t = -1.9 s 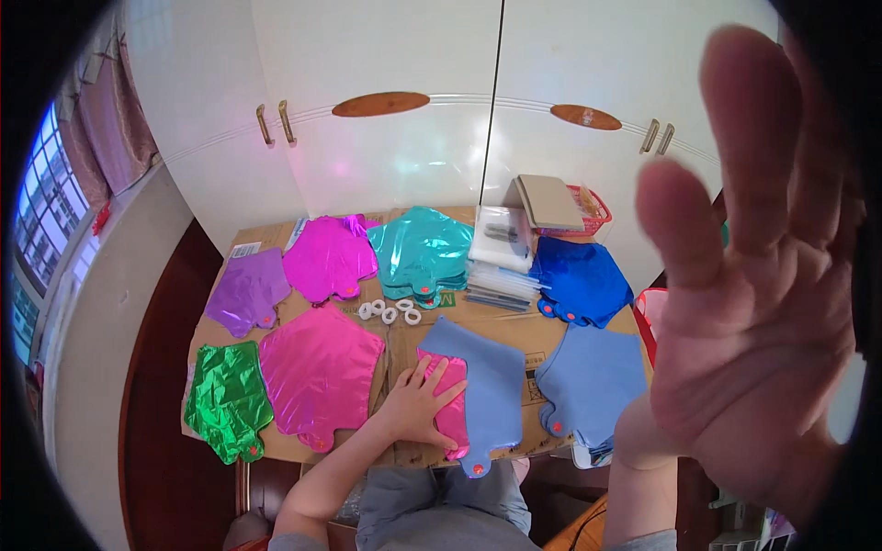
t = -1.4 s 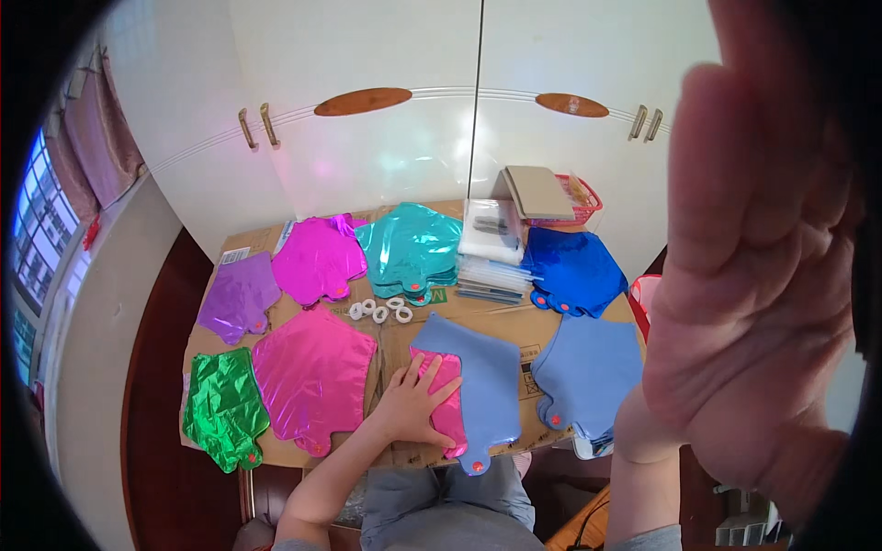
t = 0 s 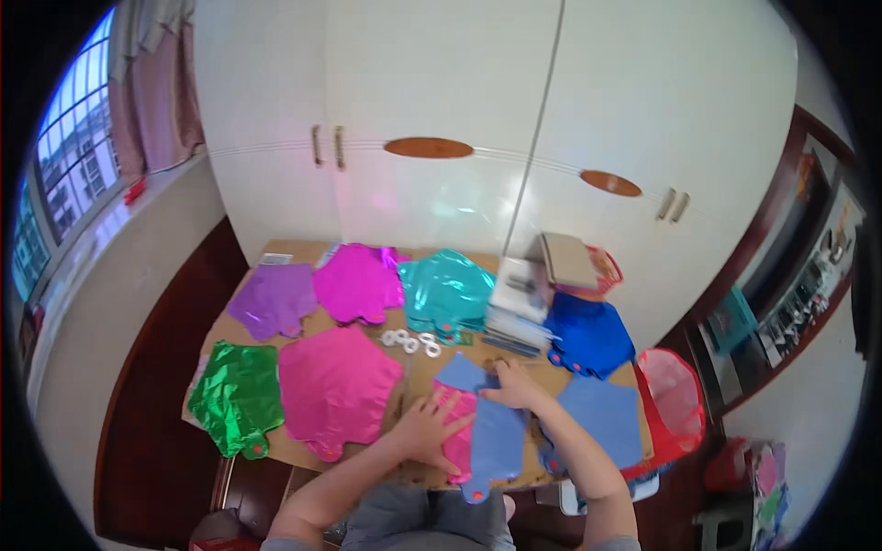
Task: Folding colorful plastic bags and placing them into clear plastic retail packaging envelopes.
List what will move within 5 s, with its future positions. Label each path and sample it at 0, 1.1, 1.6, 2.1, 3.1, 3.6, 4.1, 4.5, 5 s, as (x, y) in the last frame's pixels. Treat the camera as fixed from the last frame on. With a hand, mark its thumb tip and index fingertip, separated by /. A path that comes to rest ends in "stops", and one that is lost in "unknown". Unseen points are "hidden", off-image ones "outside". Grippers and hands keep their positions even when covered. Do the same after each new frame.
pink and blue foil balloon bundle: (477, 428) (459, 423) (471, 425) (479, 421) (469, 429) (464, 434) (484, 424) (473, 421) (474, 420)
small black case: hidden outside (622, 540) (700, 357) (308, 244) (319, 239) stops
left hand: (456, 471)/(473, 414) (430, 470)/(448, 409) (444, 472)/(460, 413) (455, 473)/(470, 417) (462, 469)/(471, 411) (469, 477)/(485, 417) (464, 469)/(473, 407) (453, 463)/(460, 400) (452, 466)/(461, 403)
right hand: (481, 394)/(493, 362) outside (619, 546)/(631, 548) (688, 371)/(713, 340) (306, 257)/(305, 236) (401, 387)/(368, 365) (507, 403)/(510, 377) (477, 397)/(485, 381) (504, 407)/(526, 379)

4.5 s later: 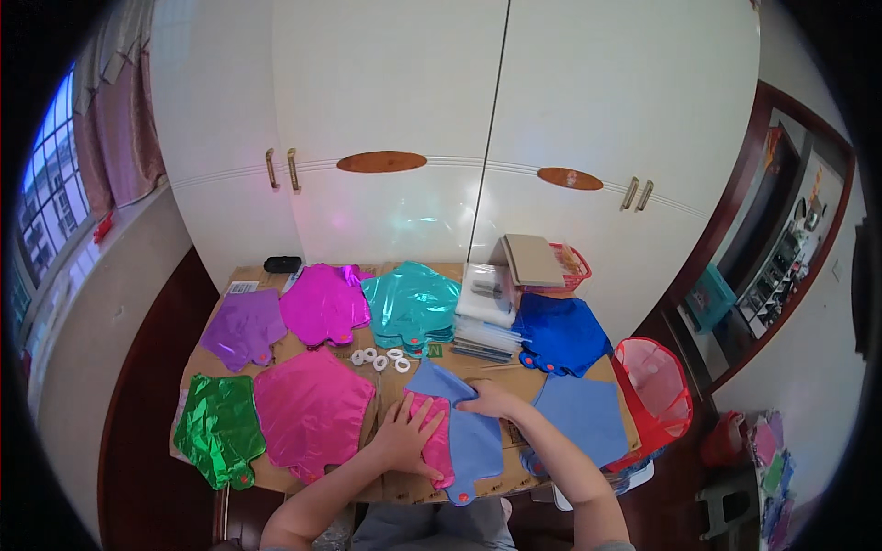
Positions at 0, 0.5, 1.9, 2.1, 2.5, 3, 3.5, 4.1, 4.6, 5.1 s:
left hand: (439, 475)/(440, 412) (439, 478)/(440, 415) (435, 489)/(439, 421) (434, 488)/(439, 423) (429, 473)/(430, 434) (423, 411)/(413, 408) stops
right hand: (457, 407)/(464, 390) (485, 414)/(505, 385) (476, 447)/(500, 414) (461, 456)/(471, 425) (445, 462)/(450, 434) (445, 462)/(449, 437) (454, 475)/(450, 449) (451, 477)/(448, 452) (441, 478)/(446, 456) (441, 478)/(445, 454)

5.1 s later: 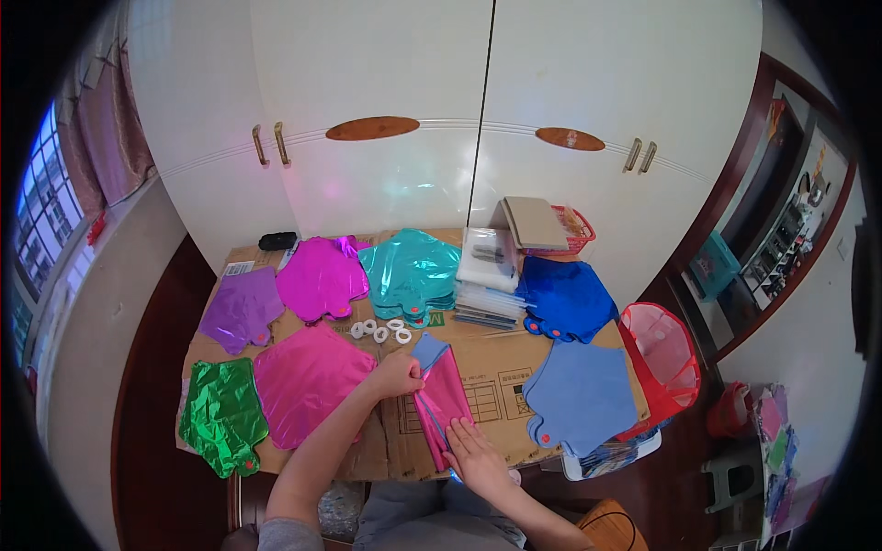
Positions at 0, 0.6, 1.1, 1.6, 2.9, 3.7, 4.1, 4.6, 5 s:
left hand: (423, 386)/(412, 381) (461, 428)/(466, 413) (467, 419)/(469, 385) (460, 416)/(460, 380) (447, 379)/(455, 360) (448, 373)/(455, 340) (460, 414)/(464, 386) (452, 387)/(452, 354) (448, 385)/(450, 356)
right hand: (447, 453)/(450, 428) (448, 456)/(452, 436) (447, 454)/(450, 435) (448, 453)/(447, 432) (467, 462)/(456, 439) (463, 457)/(459, 440) (463, 458)/(458, 442) (471, 456)/(460, 441) (464, 437)/(458, 399)

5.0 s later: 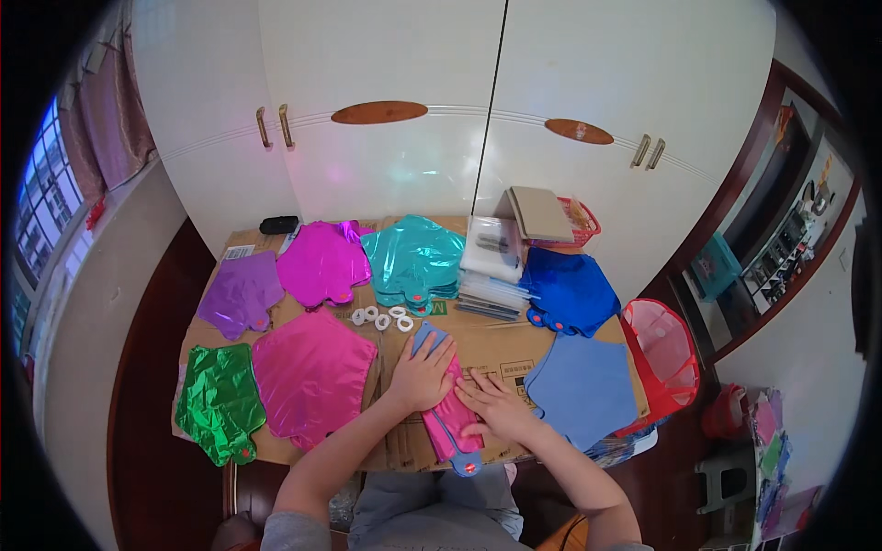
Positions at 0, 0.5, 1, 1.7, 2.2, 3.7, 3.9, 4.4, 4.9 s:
left hand: (449, 375)/(452, 346) (447, 362)/(448, 336) (415, 447)/(424, 427) (437, 488)/(451, 460) (426, 391)/(417, 379) (429, 393)/(416, 385) (425, 395)/(414, 387) (421, 396)/(412, 390) (414, 406)/(427, 395)
right hand: (464, 428)/(459, 389) (465, 436)/(445, 419) (463, 433)/(451, 413) (457, 439)/(445, 416) (455, 441)/(444, 417) (453, 432)/(457, 395) (453, 432)/(456, 396) (454, 432)/(456, 396) (458, 433)/(461, 403)

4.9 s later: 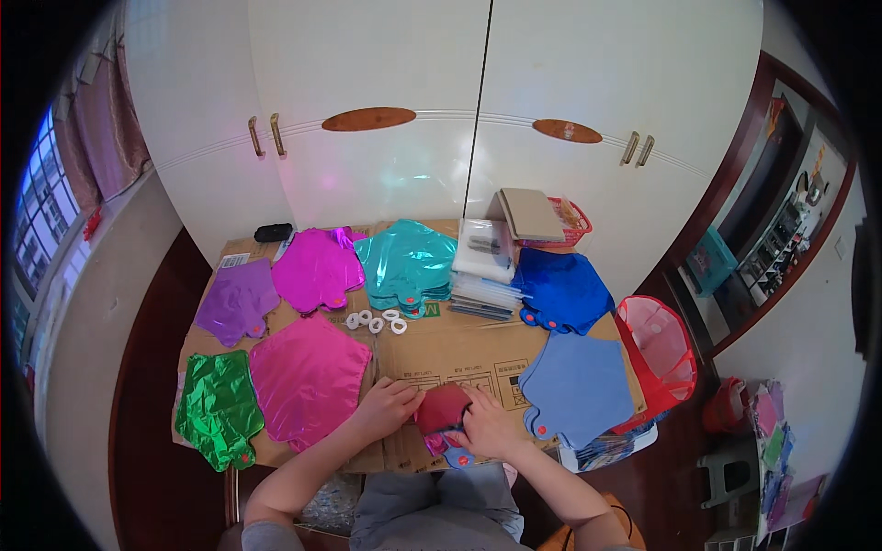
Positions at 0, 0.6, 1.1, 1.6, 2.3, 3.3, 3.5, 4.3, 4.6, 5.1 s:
pink and blue foil balloon bundle: (444, 416) (447, 422) (450, 427) (451, 449) (442, 434) (442, 424) (443, 422) (451, 420) (448, 421) (444, 422)
left hand: (410, 408)/(422, 396) (412, 418)/(427, 399) (414, 441)/(420, 401) (423, 471)/(430, 447) (416, 433)/(414, 436) (418, 425)/(414, 425) (420, 418)/(419, 418) (421, 418)/(422, 413) (422, 425)/(421, 423) (416, 425)/(419, 414)
right hand: (455, 433)/(457, 404) (470, 410)/(461, 383) (461, 408)/(439, 396) (468, 465)/(445, 417) (461, 428)/(453, 426) (459, 413)/(462, 406) (459, 408)/(459, 402) (459, 388)/(458, 385) (457, 392)/(448, 377) (450, 418)/(445, 403)

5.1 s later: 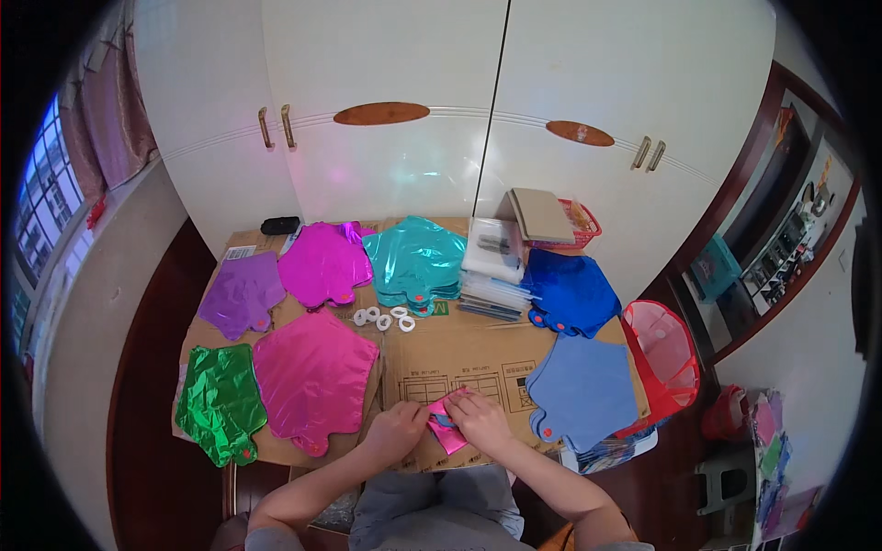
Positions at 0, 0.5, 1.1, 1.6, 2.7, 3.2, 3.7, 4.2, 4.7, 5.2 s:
pink and blue foil balloon bundle: (449, 422) (451, 423) (448, 425) (450, 426) (450, 438) (448, 438) (449, 438) (450, 441) (482, 441) (430, 406)
cardboard backing card: hidden hidden hidden hidden hidden hidden hidden (498, 297) (444, 396) (443, 386)
left hand: (421, 423)/(424, 413) (422, 424)/(422, 418) (420, 438)/(424, 420) (446, 455)/(440, 410) (476, 303)/(474, 301) (499, 311)/(491, 308) (489, 305)/(486, 307) (482, 310)/(490, 303) (393, 431)/(404, 423) (413, 455)/(409, 423)
right hand: (456, 417)/(451, 402) (458, 416)/(453, 403) (466, 426)/(457, 406) (464, 425)/(458, 407) (452, 452)/(455, 420) (452, 454)/(453, 419) (451, 457)/(454, 419) (450, 472)/(454, 420) (481, 451)/(478, 436) (428, 403)/(429, 381)

